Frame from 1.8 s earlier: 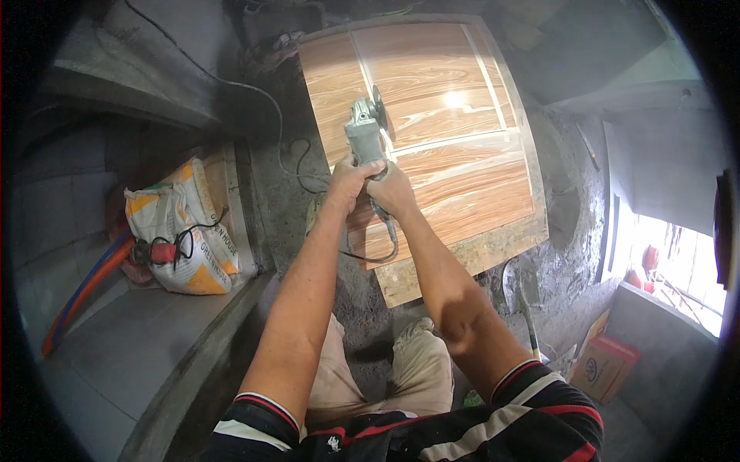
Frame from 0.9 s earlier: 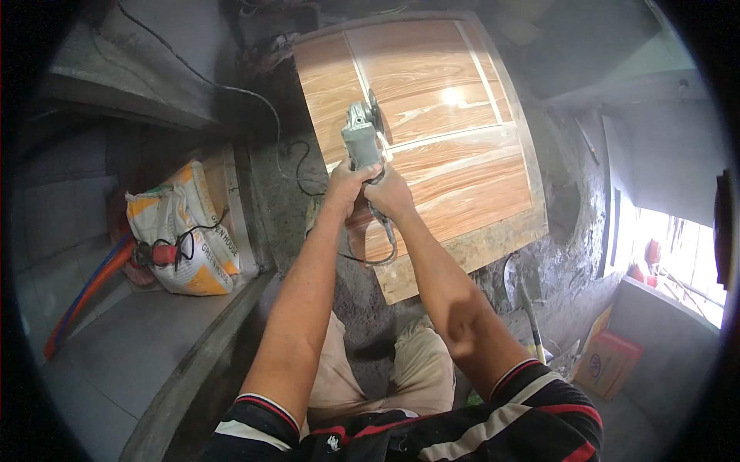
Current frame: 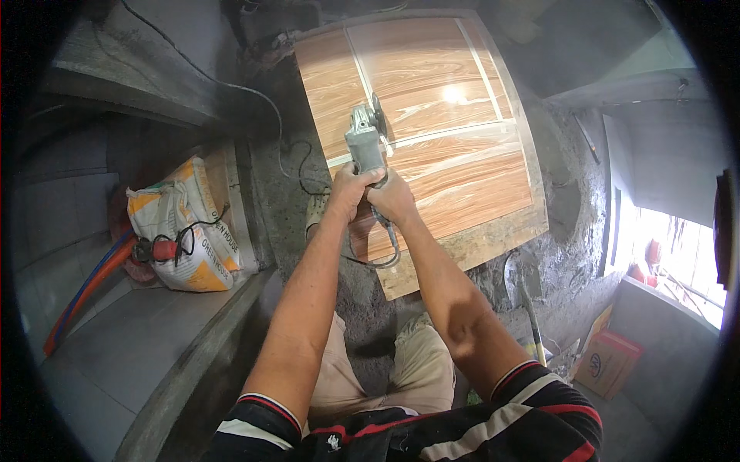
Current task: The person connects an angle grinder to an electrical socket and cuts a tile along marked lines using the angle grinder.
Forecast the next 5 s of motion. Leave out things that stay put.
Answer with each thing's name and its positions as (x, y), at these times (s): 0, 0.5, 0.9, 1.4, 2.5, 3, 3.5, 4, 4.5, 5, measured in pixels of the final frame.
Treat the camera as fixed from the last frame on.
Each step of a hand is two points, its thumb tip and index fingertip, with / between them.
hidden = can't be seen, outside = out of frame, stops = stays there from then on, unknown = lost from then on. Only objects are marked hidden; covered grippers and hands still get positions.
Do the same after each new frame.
grey corded angle grinder: (365, 146) (365, 149) (367, 152) (368, 155) (374, 152) (445, 130) (468, 73) (493, 77) (467, 38) (459, 19)
left hand: (380, 170)/(374, 165) (381, 172)/(376, 164) (382, 178)/(375, 170) (383, 181)/(377, 173) (393, 181)/(382, 168) (375, 146)/(363, 140) (431, 90)/(427, 102) (458, 136)/(446, 139) (474, 42)/(471, 61) (488, 177)/(467, 179)
right hand: (369, 186)/(380, 177) (370, 188)/(382, 180) (373, 194)/(383, 184) (376, 198)/(383, 186) (380, 197)/(394, 186) (421, 165)/(436, 165) (463, 104)/(470, 108) (489, 112)/(490, 113) (468, 68)/(469, 69) (462, 41)/(465, 45)

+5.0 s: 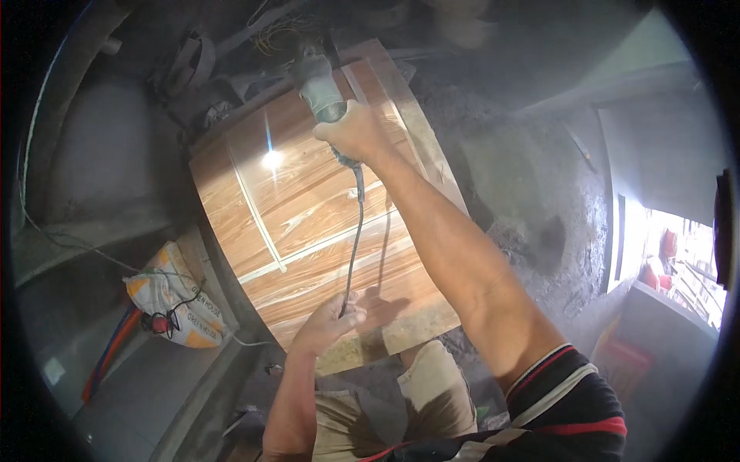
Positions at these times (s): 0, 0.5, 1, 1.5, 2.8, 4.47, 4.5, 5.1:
grey corded angle grinder: (323, 92) (295, 123) (334, 94) (337, 86) (331, 87) (337, 96) stops
left hand: (365, 303)/(360, 290) (275, 361)/(264, 354) (330, 123)/(321, 128) (341, 99)/(343, 109) (339, 97)/(342, 111) (346, 107)/(348, 118) stops
right hand: (325, 131)/(343, 122) (302, 168)/(317, 157) (331, 128)/(351, 118) (336, 120)/(351, 114) (337, 118)/(348, 118) (341, 130)/(359, 125) stops

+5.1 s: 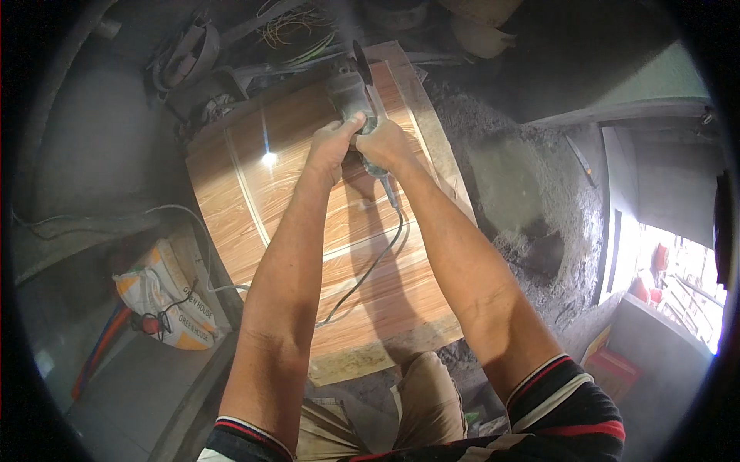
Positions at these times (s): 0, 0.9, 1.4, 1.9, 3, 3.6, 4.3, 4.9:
grey corded angle grinder: (353, 99) (355, 114) (359, 118) (357, 119) (362, 128) (364, 135) (362, 139) (368, 144)
left hand: (361, 114)/(361, 125) (364, 127)/(366, 136) (366, 134)/(368, 138) (369, 135)/(371, 140) (374, 145)/(376, 153) (381, 154)/(380, 159) (377, 157)/(376, 161) (382, 167)/(382, 166)
right hand: (352, 138)/(370, 134) (355, 151)/(370, 145) (358, 158)/(376, 150) (356, 160)/(373, 151) (363, 171)/(380, 163) (366, 177)/(384, 169) (368, 183)/(385, 173) (374, 191)/(389, 177)

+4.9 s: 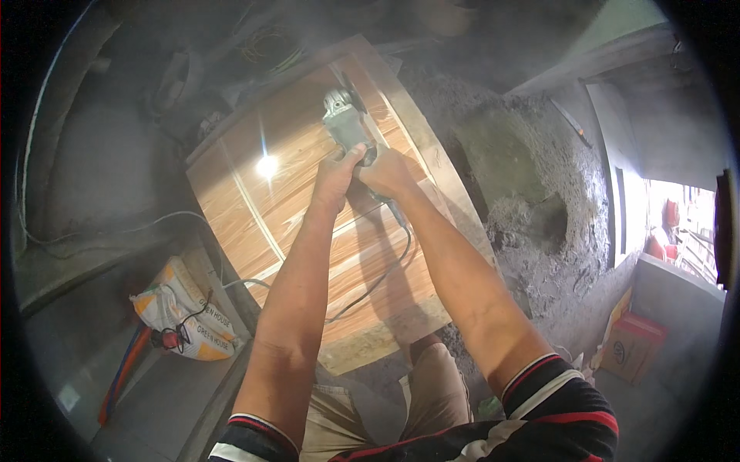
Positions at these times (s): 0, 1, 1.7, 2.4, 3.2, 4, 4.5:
grey corded angle grinder: (348, 128) (352, 135) (357, 143) (359, 146) (365, 153) (370, 163) (370, 164)
left hand: (362, 146)/(365, 146) (367, 154)/(370, 156) (371, 164)/(372, 170) (376, 164)/(376, 169) (380, 171)/(380, 177) (385, 182)/(385, 187) (386, 182)/(385, 187)
right hand: (360, 170)/(374, 157) (363, 178)/(379, 166) (363, 185)/(382, 175) (365, 192)/(385, 177) (370, 198)/(390, 177) (377, 210)/(396, 193) (378, 210)/(396, 195)

